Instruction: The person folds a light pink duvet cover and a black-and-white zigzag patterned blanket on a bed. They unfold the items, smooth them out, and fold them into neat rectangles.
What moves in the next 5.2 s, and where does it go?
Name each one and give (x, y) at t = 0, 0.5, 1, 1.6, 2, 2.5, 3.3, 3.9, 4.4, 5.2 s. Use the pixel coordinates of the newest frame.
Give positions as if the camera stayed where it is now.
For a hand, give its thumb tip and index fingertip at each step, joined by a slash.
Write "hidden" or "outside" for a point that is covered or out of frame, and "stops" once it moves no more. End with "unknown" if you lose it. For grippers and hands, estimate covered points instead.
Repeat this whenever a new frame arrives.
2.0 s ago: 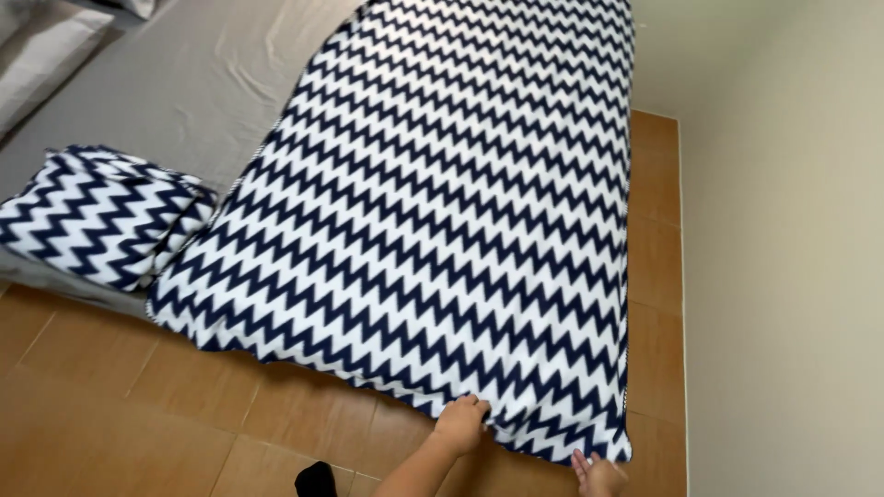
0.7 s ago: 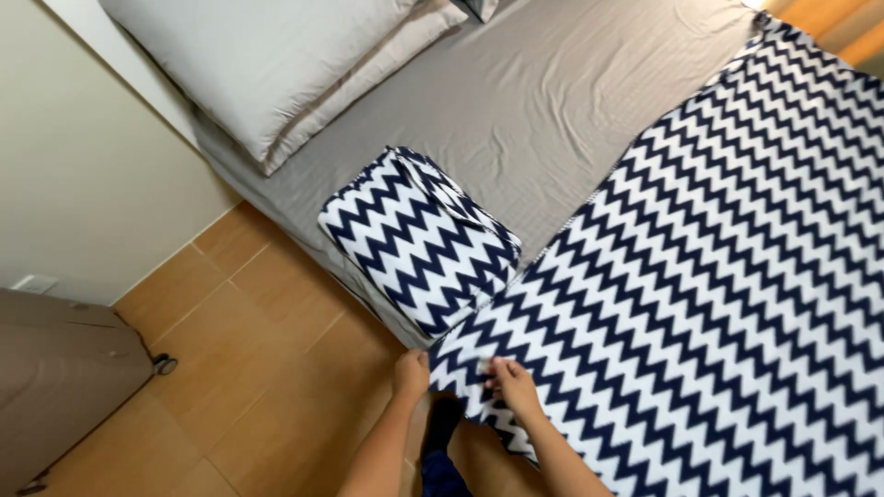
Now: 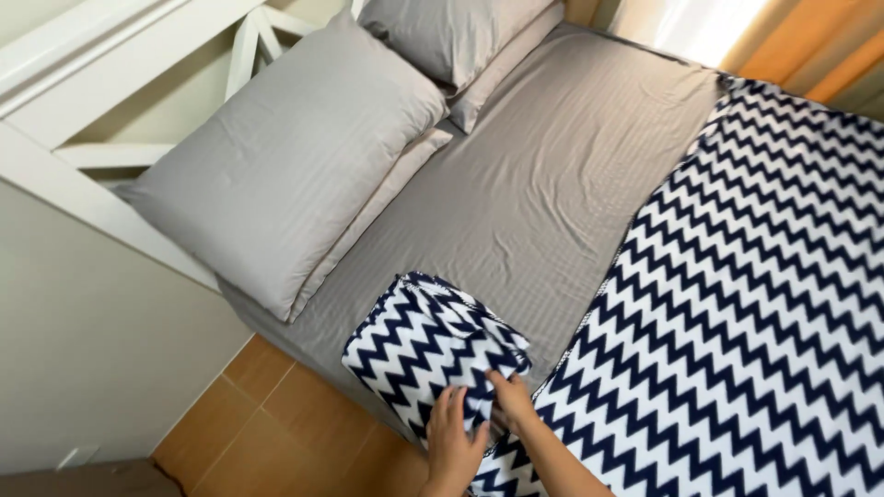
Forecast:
large spread zigzag blanket: (732, 297) (732, 297) (732, 297) (732, 297) (732, 297) (732, 297) (732, 297) (732, 297) (732, 297) (845, 355)
small folded zigzag blanket: (432, 352) (481, 469) outside outside outside outside outside stops
left hand: (480, 426)/(461, 389) (480, 472)/(485, 433) outside unknown
right hand: (489, 371)/(494, 372) (542, 494)/(574, 467) outside outside outside unknown

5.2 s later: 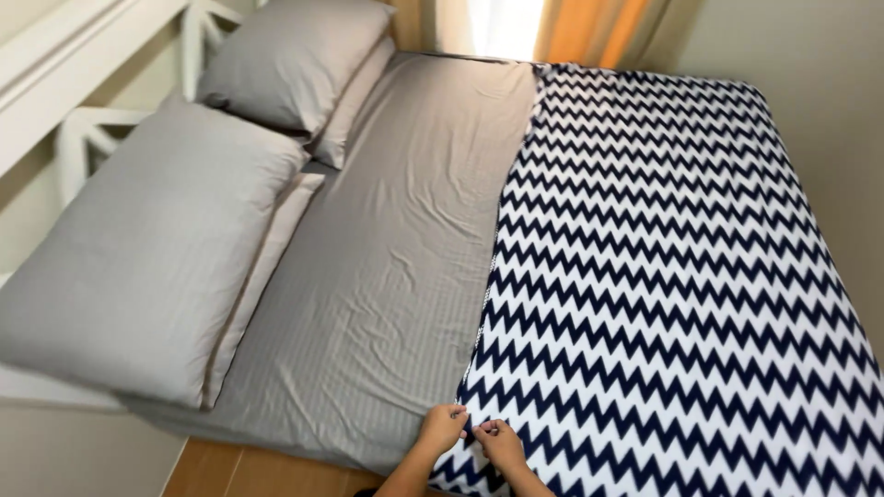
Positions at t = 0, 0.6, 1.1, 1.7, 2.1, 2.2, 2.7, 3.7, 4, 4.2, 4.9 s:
large spread zigzag blanket: (663, 255) (643, 283) (634, 311) (630, 313) (625, 300) (627, 275) (627, 275) (627, 275) (713, 275) (748, 290) (733, 304)
left hand: (466, 413)/(467, 409) (453, 347)/(472, 339) (437, 377)/(447, 380) (404, 401)/(415, 406) (456, 433)/(454, 433) (477, 458)/(474, 457) outside outside outside outside outside
right hand: (474, 429)/(481, 431) (449, 423)/(458, 411) (463, 484)/(464, 468) outside unknown

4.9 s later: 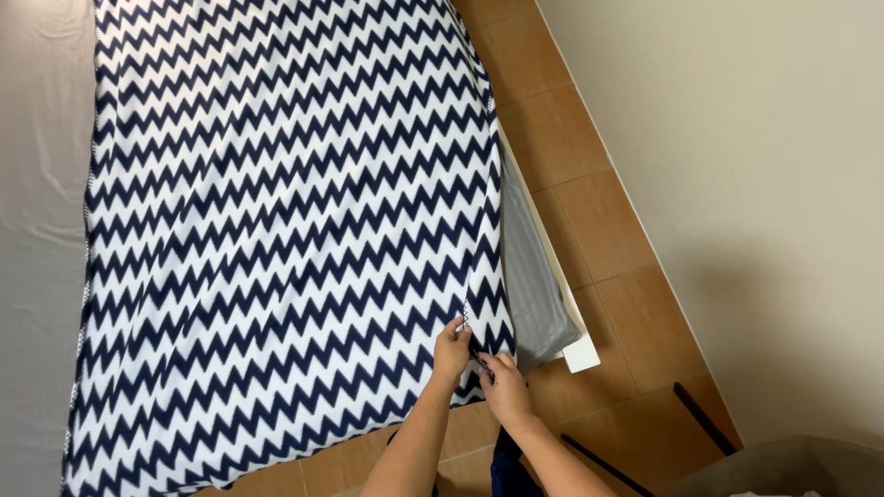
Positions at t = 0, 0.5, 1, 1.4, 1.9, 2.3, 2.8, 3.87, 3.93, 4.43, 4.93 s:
large spread zigzag blanket: (283, 207) (279, 208) (281, 204) (279, 212) (292, 240) (309, 253) (311, 248) (300, 199) (305, 200) (300, 182) (332, 187)
left hand: (469, 327)/(469, 320) (503, 332)/(497, 308) (516, 340)/(504, 313) (392, 341)/(387, 317) (409, 362)/(403, 359) (396, 392)/(396, 387) (390, 395)/(391, 387) (392, 391)/(405, 378) (398, 390)/(411, 379) (415, 401)/(423, 386) (479, 434)/(481, 419)
right hand: (481, 369)/(479, 353) (515, 375)/(515, 361) (551, 389)/(554, 380) (467, 411)/(466, 391) (434, 408)/(434, 366) (427, 416)/(425, 381) (391, 420)/(391, 382) (497, 358)/(486, 352) (504, 359)/(494, 353) (531, 343)/(524, 337) (580, 360)/(584, 357)

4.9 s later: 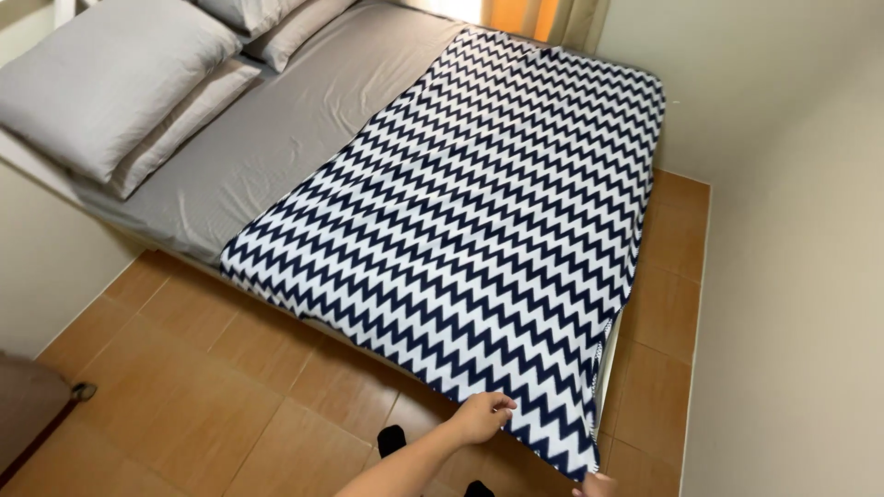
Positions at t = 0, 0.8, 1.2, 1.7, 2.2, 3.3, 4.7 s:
large spread zigzag blanket: (490, 221) (501, 211) (501, 211) (398, 160) (449, 150) (445, 156) (503, 183)
left hand: (508, 412)/(513, 407) (330, 356)/(337, 355) (235, 308)/(243, 310) (260, 257)/(260, 255) (278, 258)/(282, 259) (358, 230)/(373, 228) (453, 197)/(458, 198)
right hand: (584, 469)/(587, 473) (388, 339)/(389, 334) (315, 316)/(314, 319) (298, 263)/(305, 265) (301, 253)/(301, 259) (376, 271)/(388, 246) (499, 293)/(501, 292)

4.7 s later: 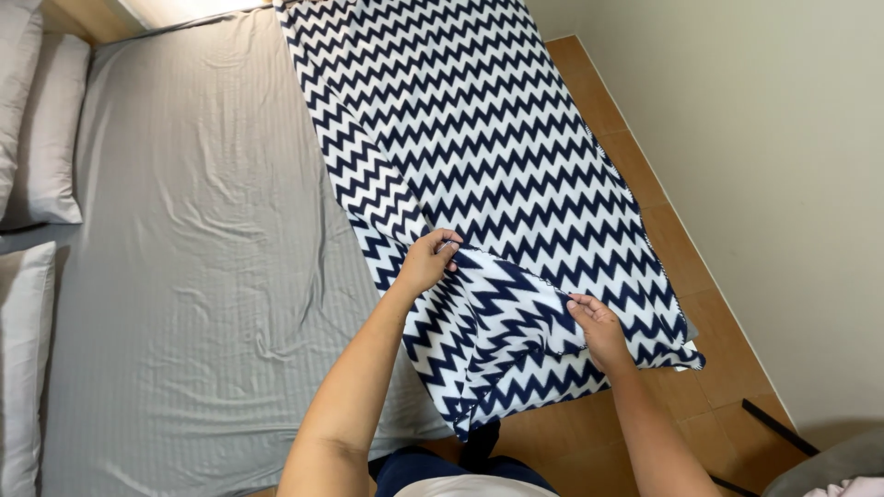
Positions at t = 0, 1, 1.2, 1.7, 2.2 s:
large spread zigzag blanket: (490, 193) (456, 198) (452, 208) (446, 214) (459, 211)
left hand: (456, 247)/(460, 243) (314, 304)/(314, 295) (278, 329)/(276, 315) (315, 331)/(327, 322) (398, 307)/(406, 301)
right hand: (570, 304)/(564, 298) (399, 406)/(404, 401) (401, 395)/(391, 374) (394, 392)/(403, 381) (505, 366)/(499, 349)

